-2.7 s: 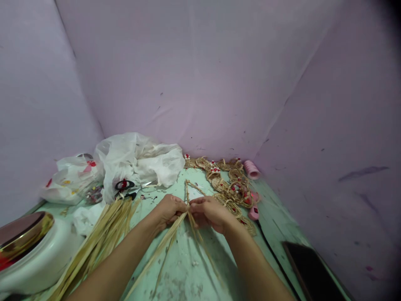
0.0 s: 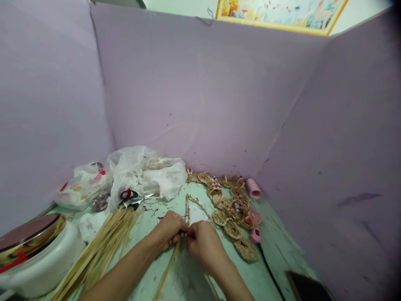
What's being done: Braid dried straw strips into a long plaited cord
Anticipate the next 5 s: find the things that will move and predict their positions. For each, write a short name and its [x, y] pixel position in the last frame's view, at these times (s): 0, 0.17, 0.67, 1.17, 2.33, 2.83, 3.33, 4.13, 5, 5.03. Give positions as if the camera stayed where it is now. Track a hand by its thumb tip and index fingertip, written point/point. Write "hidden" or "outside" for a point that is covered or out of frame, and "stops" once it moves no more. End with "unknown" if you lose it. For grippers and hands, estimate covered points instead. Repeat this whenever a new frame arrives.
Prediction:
right hand: [191, 241]/[187, 245] [193, 238]/[191, 243] [187, 230]/[192, 234] [189, 233]/[191, 233] [188, 240]/[189, 246] [188, 236]/[189, 238] [189, 237]/[189, 237] [188, 240]/[188, 240] [190, 227]/[189, 233] [189, 228]/[187, 233]

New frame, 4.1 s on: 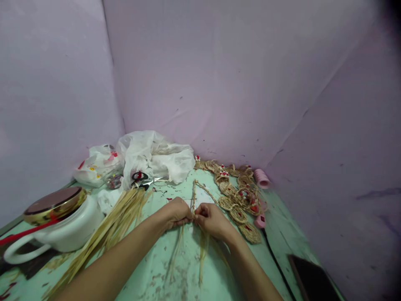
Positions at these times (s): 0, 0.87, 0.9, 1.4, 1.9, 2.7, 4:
left hand: [191, 219]/[192, 220] [190, 217]/[187, 217] [190, 217]/[187, 217] [185, 221]/[184, 223] [191, 213]/[190, 219] [193, 221]/[191, 225] [194, 225]/[191, 230]
right hand: [195, 219]/[195, 219] [198, 208]/[196, 213] [197, 208]/[195, 213] [192, 217]/[195, 219] [193, 219]/[195, 218] [196, 228]/[193, 232] [194, 225]/[195, 224]

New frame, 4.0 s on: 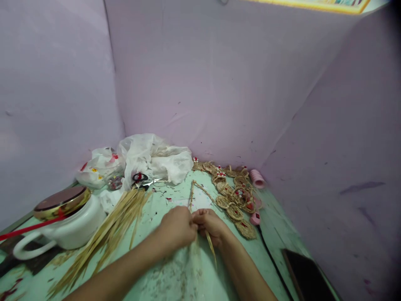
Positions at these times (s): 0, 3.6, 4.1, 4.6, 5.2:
dried straw strip: hidden [223, 241] [226, 240] [220, 251] hidden
right hand: [193, 222]/[194, 221] [210, 215]/[209, 216] [205, 212]/[203, 213] [199, 223]/[194, 223] [198, 223]/[196, 224]

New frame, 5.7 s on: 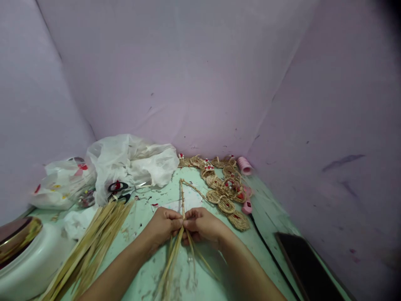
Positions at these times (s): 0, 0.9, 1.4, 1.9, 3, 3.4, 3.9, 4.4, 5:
braided straw cord with loose ends: [183, 211] [179, 212] [178, 215] [179, 215] [182, 219] [181, 217] [182, 216] [179, 220] [180, 221]
left hand: [188, 223]/[179, 232] [178, 225]/[176, 233] [173, 236]/[171, 243] [186, 243]/[187, 247] [182, 230]/[181, 236] [180, 228]/[179, 237] [182, 229]/[179, 233] [173, 240]/[173, 246] [179, 223]/[177, 233]
right hand: [182, 225]/[185, 221] [181, 228]/[183, 233] [183, 228]/[184, 229] [183, 231]/[183, 233] [189, 231]/[186, 231] [184, 241]/[181, 239] [186, 225]/[185, 230] [184, 231]/[184, 234] [183, 231]/[186, 234]

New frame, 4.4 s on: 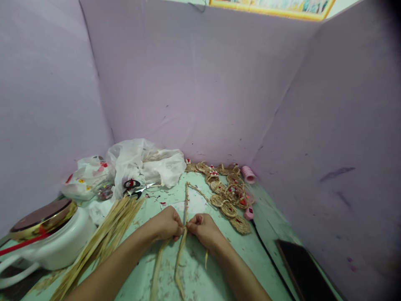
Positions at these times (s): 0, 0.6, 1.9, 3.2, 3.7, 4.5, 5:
dried straw strip: hidden hidden hidden [127, 231] [130, 228] [196, 204] [214, 254]
left hand: [180, 232]/[179, 238] [186, 217]/[184, 226] [190, 230]/[185, 232] unknown
right hand: [189, 228]/[189, 230] [189, 226]/[191, 228] [199, 221]/[200, 228] [144, 201]/[144, 201] [146, 197]/[146, 198] [187, 175]/[193, 171] [195, 223]/[195, 221]

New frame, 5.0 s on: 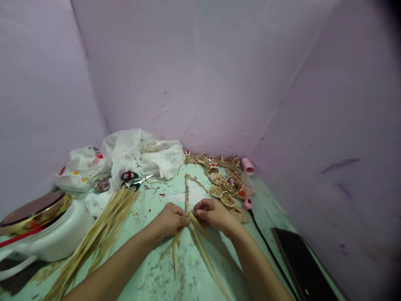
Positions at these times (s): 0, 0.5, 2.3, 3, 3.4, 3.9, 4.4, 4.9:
dried straw strip: [214, 244] [225, 246] hidden hidden [205, 269] [229, 243] [218, 250] [215, 257]
right hand: [195, 214]/[195, 212] [204, 211]/[202, 210] [189, 220]/[192, 223] [193, 224]/[190, 223] [191, 233]/[187, 237] [209, 207]/[209, 209] [195, 220]/[193, 222] [197, 226]/[190, 227]

